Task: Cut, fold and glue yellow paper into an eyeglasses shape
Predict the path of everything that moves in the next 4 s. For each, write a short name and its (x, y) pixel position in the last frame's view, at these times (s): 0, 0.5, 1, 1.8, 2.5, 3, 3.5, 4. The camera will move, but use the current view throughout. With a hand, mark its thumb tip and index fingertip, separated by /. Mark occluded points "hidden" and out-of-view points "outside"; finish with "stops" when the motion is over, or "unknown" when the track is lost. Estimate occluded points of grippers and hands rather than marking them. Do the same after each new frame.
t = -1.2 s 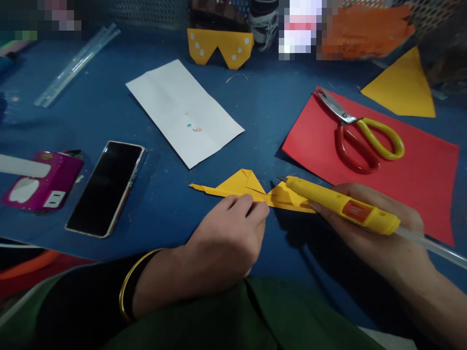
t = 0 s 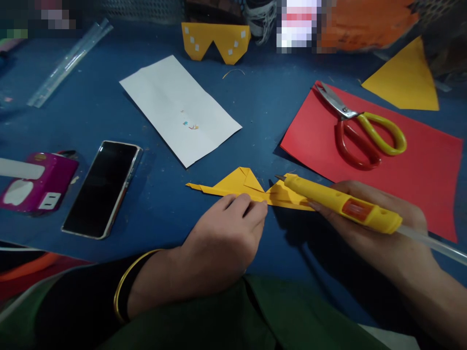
yellow hot glue gun: (343, 203) (343, 204) (343, 203) (342, 203) (374, 183) (363, 180) (353, 176) (344, 177)
left hand: (256, 227)/(263, 209) (255, 229)/(262, 212) (253, 229)/(260, 213) (252, 229)/(253, 222) (279, 242)/(292, 214) (305, 259)/(301, 210) (319, 258)/(318, 208) (329, 236)/(310, 216)
right hand: (320, 204)/(327, 203) (323, 203)/(328, 204) (322, 204)/(327, 204) (323, 203)/(327, 203) (332, 190)/(343, 182) (331, 190)/(334, 181) (330, 193)/(332, 185) (336, 195)/(330, 187)

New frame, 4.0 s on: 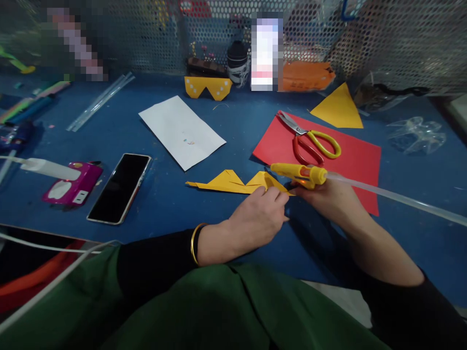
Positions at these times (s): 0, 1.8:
yellow hot glue gun: (299, 174) (343, 204)
left hand: (290, 217)/(278, 205) (266, 195)/(266, 200)
right hand: (295, 188)/(292, 183) (322, 208)/(333, 211)

